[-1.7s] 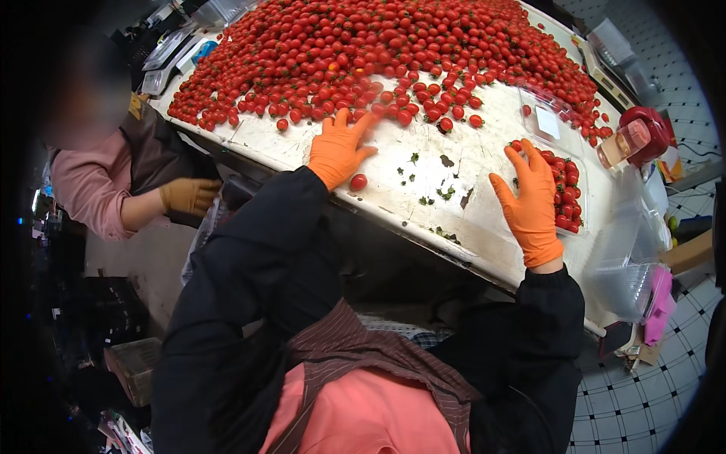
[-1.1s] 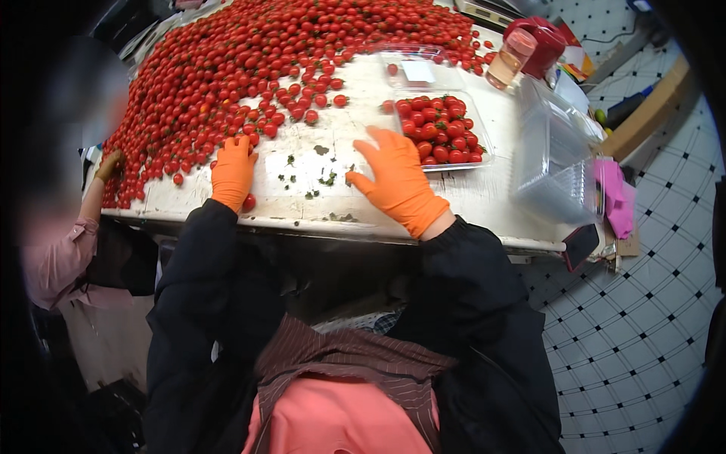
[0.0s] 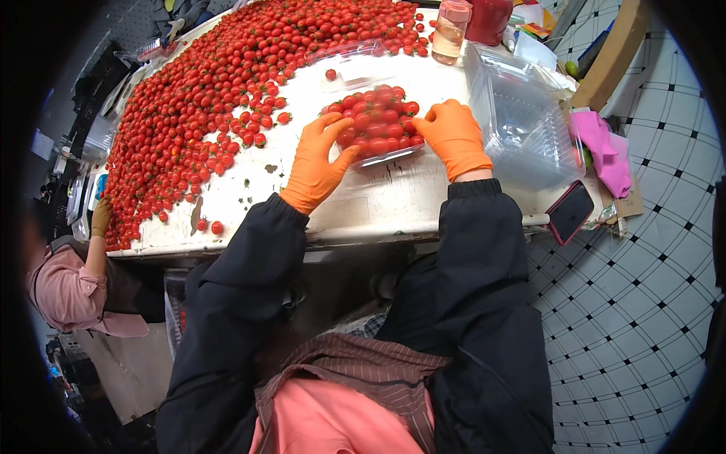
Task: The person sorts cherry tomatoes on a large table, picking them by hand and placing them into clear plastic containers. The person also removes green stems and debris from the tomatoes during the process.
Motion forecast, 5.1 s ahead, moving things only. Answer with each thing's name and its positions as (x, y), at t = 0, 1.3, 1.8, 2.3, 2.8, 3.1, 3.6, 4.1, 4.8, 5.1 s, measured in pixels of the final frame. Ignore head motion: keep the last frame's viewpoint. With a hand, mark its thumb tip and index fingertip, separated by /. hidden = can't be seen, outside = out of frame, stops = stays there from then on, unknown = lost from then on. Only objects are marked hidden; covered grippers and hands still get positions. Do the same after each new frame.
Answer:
clear clamshell container full of tomatoes: (372, 113) (366, 110) (348, 126) (339, 134) (334, 136) (332, 135) (320, 140) (367, 128) (354, 133) (337, 137)
red cherry tomato: hidden hidden hidden hidden (375, 115) (380, 108) (227, 177) hidden hidden hidden
left hand: (353, 149)/(350, 121) (174, 309)/(166, 305) (250, 191)/(262, 183) (310, 167)/(313, 174) (307, 170)/(312, 178) (306, 166)/(314, 178) (227, 179)/(239, 184) (168, 288)/(163, 283) (288, 141)/(290, 115) (289, 144)/(288, 133)
right hand: (416, 120)/(431, 119) (396, 82)/(409, 67) (401, 118)/(406, 133) (393, 109)/(391, 118) (373, 122)/(384, 117) (378, 116)/(385, 109) (343, 117)/(347, 102) (411, 92)/(424, 99) (393, 104)/(401, 114) (389, 111)/(390, 117)

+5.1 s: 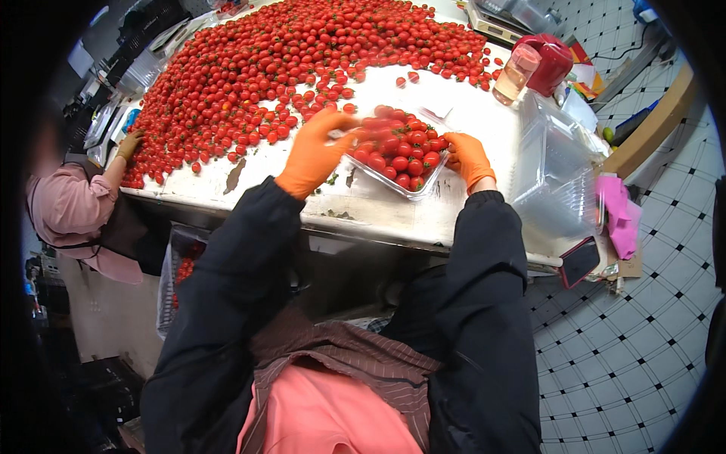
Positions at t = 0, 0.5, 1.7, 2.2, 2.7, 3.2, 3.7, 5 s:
clear clamshell container full of tomatoes: (402, 143) (395, 135) (156, 122) (162, 116) (144, 128) stops
clear clamshell container with white label: hidden hidden hidden (561, 164) (556, 86) (459, 126) (471, 134) (471, 134)
left hand: (357, 136)/(358, 126) (381, 152)/(373, 161) (144, 157)/(149, 157) (152, 148)/(157, 157) (294, 120)/(292, 114) (236, 118)/(215, 105) (258, 131)/(253, 113) (251, 103)/(252, 100)
right hand: (444, 133)/(443, 138) (455, 132)/(449, 120) (241, 134)/(241, 109) (552, 148)/(557, 160) (525, 73)/(534, 87) (426, 117)/(444, 126) (278, 74)/(289, 50) (300, 176)/(289, 134)

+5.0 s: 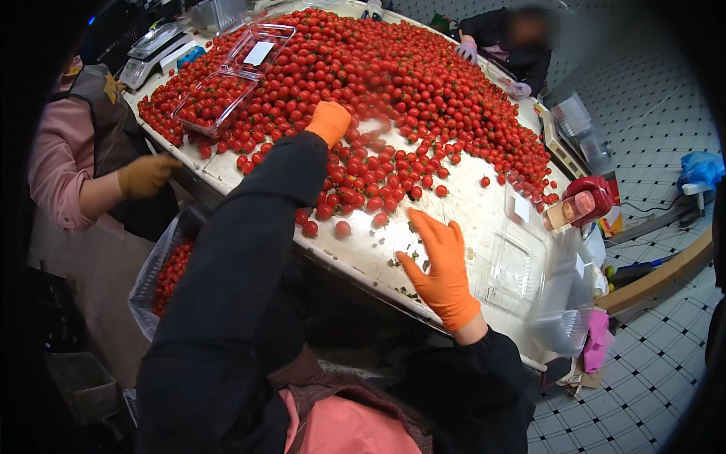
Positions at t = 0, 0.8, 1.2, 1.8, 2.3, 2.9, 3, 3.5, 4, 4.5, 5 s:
left hand: (338, 122)/(338, 119) (191, 236)/(190, 218) (352, 199)/(357, 165) (360, 220)/(371, 194) (391, 228)/(401, 217) (369, 208)/(380, 193) (374, 223)/(384, 208) (382, 230)/(383, 214) (370, 227)/(372, 215) (374, 201)/(377, 187) (333, 168)/(327, 151)
right hand: (402, 253)/(414, 211) (422, 232)/(437, 204) (422, 232)/(437, 204) (408, 235)/(413, 216) (408, 235)/(417, 209) (405, 237)/(405, 223) (410, 237)/(408, 224) (421, 238)/(418, 230) (414, 235)/(412, 227) (422, 184)/(444, 171) (330, 234)/(341, 198)

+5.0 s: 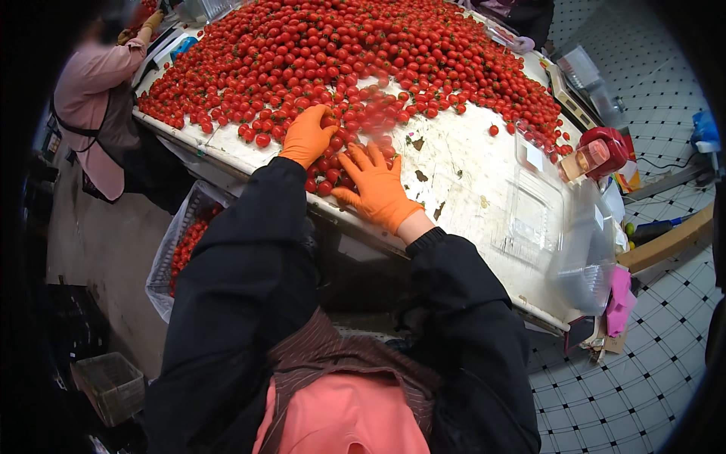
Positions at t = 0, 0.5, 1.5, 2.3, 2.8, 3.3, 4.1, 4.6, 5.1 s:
clear clamshell container with white label: (531, 207) (531, 207) (531, 207) (531, 207) (518, 193) (511, 199) stops
handful of cherry tomatoes: hidden (353, 184) (397, 183) hidden hidden hidden hidden hidden hidden
handful of cherry tomatoes: hidden hidden hidden hidden hidden (371, 174) (377, 199) (384, 191) (399, 177)
left hand: (336, 126)/(329, 111) (193, 220)/(186, 208) (391, 201)/(409, 163) (531, 231)/(539, 203) (371, 135)/(370, 105) (345, 156)/(344, 123) (347, 209)/(358, 162) (367, 213)/(384, 166) (396, 194)/(401, 166)
right hand: (337, 190)/(346, 153) (413, 193)/(424, 164) (390, 202)/(399, 167) (532, 221)/(532, 204) (476, 193)/(484, 193) (394, 156)/(412, 130) (401, 236)/(415, 194) (381, 218)/(401, 177) (398, 193)/(407, 161)

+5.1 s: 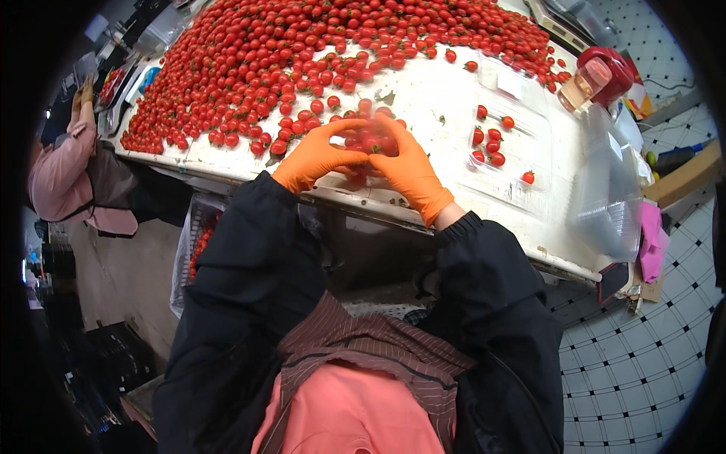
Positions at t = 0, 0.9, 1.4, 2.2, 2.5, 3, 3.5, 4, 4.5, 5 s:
handful of cherry tomatoes: (370, 138) (508, 143) hidden hidden hidden hidden hidden hidden hidden hidden
handful of cherry tomatoes: hidden hidden hidden hidden hidden (349, 117) (351, 131) (355, 127) (368, 106) (517, 140)
left hand: (367, 157)/(370, 127) (511, 104)/(505, 107) (421, 119)/(423, 128) (310, 116)/(316, 110) (197, 221)/(189, 216) (313, 143)/(307, 106) (325, 145)/(327, 106) (345, 156)/(353, 102) (379, 128)/(369, 77) (511, 157)/(523, 117)
right hand: (373, 156)/(377, 120) (530, 126)/(531, 106) (488, 135)/(493, 127) (380, 159)/(384, 120) (391, 148)/(392, 117) (394, 139)/(403, 103) (368, 151)/(370, 103) (360, 145)/(359, 113) (358, 122)/(377, 89) (520, 140)/(522, 111)

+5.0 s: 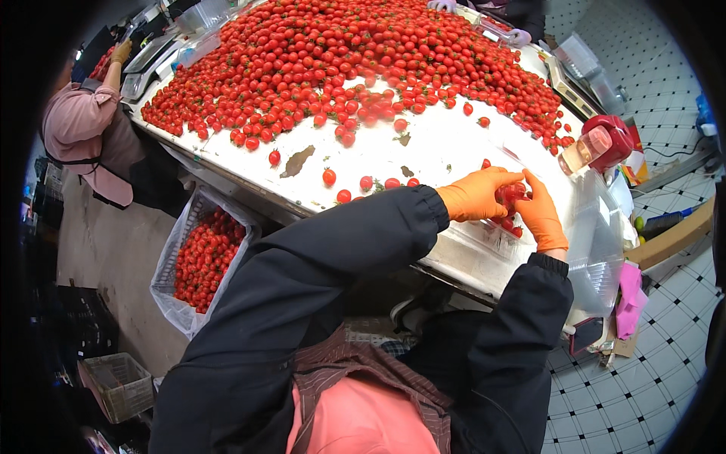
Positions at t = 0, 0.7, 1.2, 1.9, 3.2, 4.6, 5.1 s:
handful of cherry tomatoes: hidden hidden hidden (355, 174) (337, 175) (509, 173) (515, 192)
left hand: (504, 210)/(521, 175) (350, 167)/(355, 145) (309, 119)/(299, 93) (348, 181)/(350, 151) (302, 193)/(313, 142) (514, 187)/(510, 154) (382, 127)/(376, 100)
right hand: (515, 195)/(520, 169) (381, 113)/(396, 94) (333, 149)/(346, 124) (344, 110)/(342, 105) (354, 209)/(363, 167) (509, 188)/(513, 155) (452, 161)/(464, 130)

